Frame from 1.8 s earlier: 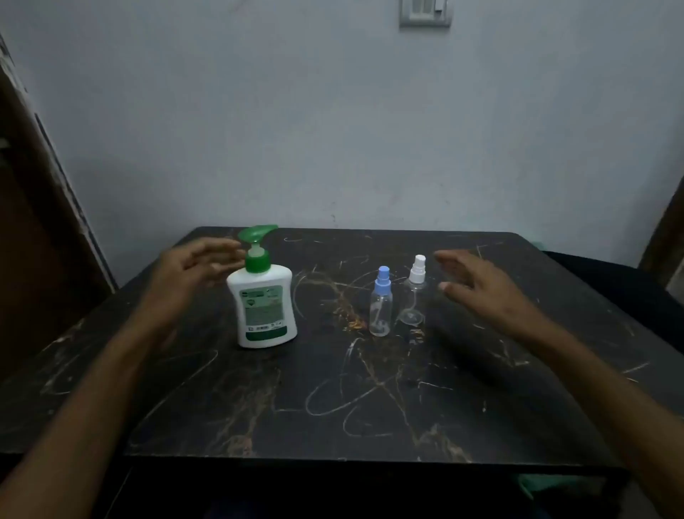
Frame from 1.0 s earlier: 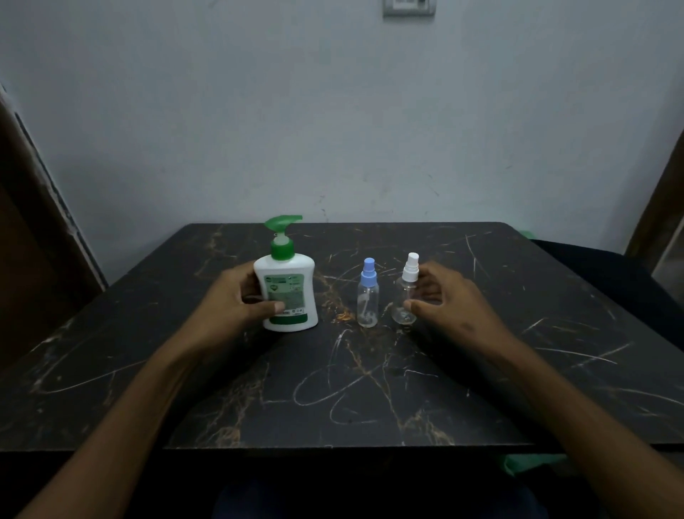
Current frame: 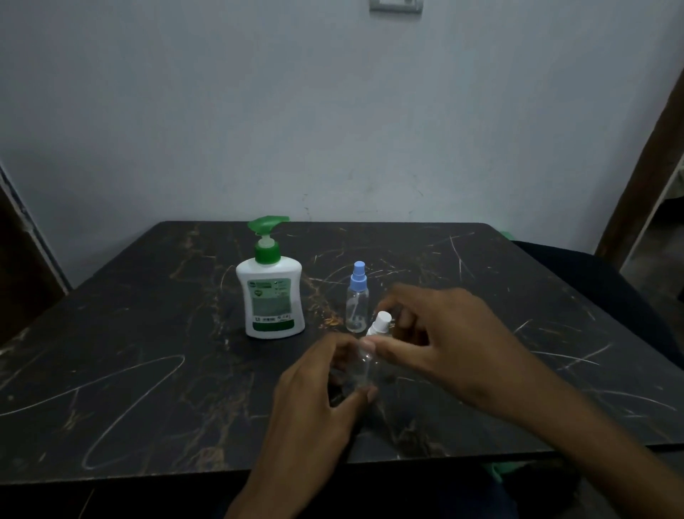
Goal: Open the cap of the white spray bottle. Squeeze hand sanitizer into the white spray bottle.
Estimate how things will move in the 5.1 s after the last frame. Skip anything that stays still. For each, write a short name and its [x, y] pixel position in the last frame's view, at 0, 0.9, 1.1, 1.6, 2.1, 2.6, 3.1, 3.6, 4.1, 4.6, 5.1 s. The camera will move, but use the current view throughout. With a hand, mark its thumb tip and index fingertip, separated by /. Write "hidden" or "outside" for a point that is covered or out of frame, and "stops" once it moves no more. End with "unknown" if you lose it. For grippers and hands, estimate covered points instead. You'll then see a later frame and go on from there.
small clear spray bottle body: [364, 367] [349, 375] [353, 374] [350, 374] [361, 368] [362, 367] [333, 364] [327, 377] [330, 358] [334, 248] [321, 230]
white spray cap with dip tube: [379, 325] [364, 326] [365, 330] [364, 325] [452, 220] [412, 287] [361, 322] [339, 331] [346, 329] stops
left hand: [375, 391]/[372, 353] [367, 385]/[363, 356] [368, 386]/[361, 358] [369, 385]/[363, 354] [370, 388]/[361, 352] [370, 385]/[360, 353] [351, 390]/[329, 354] [339, 406]/[324, 370] [338, 382]/[327, 345] [219, 215]/[223, 190] [264, 185]/[278, 197]
right hand: [364, 343]/[380, 323] [334, 337]/[367, 330] [373, 329]/[360, 337] [333, 340]/[365, 327] [435, 242]/[430, 218] [403, 285]/[407, 277] [353, 323]/[356, 310] [342, 335]/[348, 335] [341, 377]/[329, 344] [326, 263]/[338, 239] [312, 235]/[327, 216]

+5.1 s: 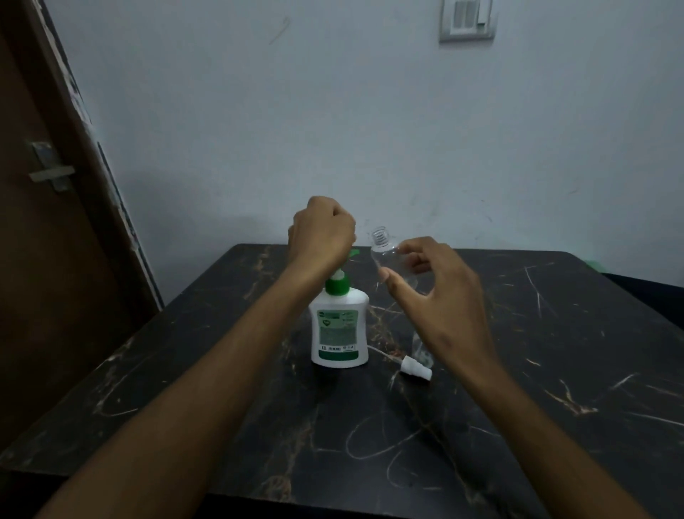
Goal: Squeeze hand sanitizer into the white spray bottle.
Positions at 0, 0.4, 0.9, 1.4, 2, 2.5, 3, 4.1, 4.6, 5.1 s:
white sanitizer bottle with green pump: [339, 321] [334, 323] [314, 336] stops
small clear spray bottle body: [391, 264] [393, 263] [368, 293] [357, 290] [354, 291] [355, 290] [358, 289] [363, 287] stops
left hand: [336, 219]/[348, 229] [334, 205]/[347, 247] [316, 209]/[331, 240] [323, 233]/[330, 249] [324, 246]/[322, 257] [325, 237]/[319, 251] [331, 236]/[324, 250] [333, 233]/[327, 250] [339, 241]/[334, 258] [337, 235]/[330, 253]
right hand: [382, 270]/[397, 250] [386, 269]/[400, 249] [353, 309]/[372, 287] [345, 308]/[366, 284] [354, 319]/[366, 279] [357, 316]/[371, 273] [360, 315]/[376, 284] [364, 310]/[384, 282] stops

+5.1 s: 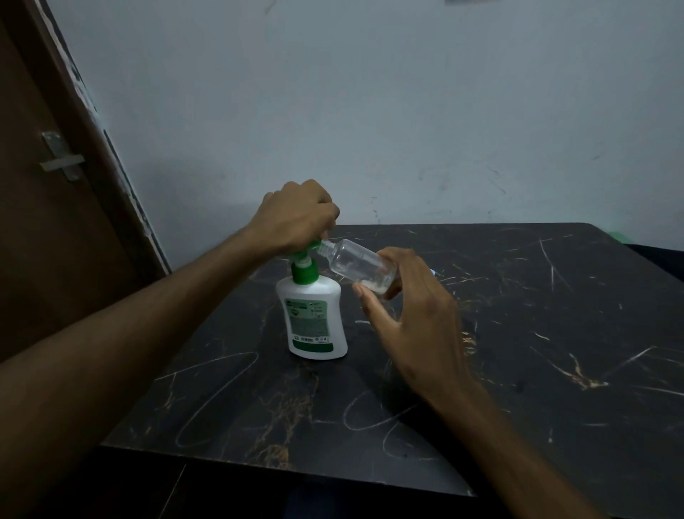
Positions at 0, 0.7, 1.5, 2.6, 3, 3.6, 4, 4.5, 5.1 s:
left hand: [332, 210]/[327, 230] [332, 211]/[332, 230] [336, 213]/[339, 234] [334, 208]/[336, 229] [338, 212]/[339, 233] [333, 210]/[321, 224] [333, 216]/[321, 228] [333, 209]/[316, 214] [335, 207]/[314, 214]

